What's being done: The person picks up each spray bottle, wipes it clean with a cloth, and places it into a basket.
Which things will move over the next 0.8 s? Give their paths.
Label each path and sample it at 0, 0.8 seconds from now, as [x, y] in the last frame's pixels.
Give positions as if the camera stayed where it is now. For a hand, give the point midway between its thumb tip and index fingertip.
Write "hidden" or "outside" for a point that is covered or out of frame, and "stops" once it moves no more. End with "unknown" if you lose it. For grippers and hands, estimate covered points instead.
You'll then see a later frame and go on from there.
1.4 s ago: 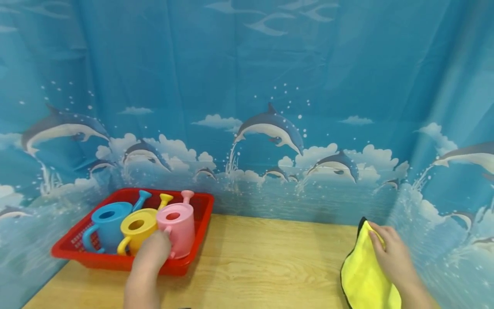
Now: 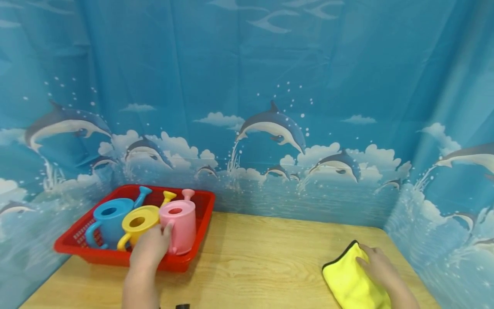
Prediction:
left hand: [168, 227] [158, 216]

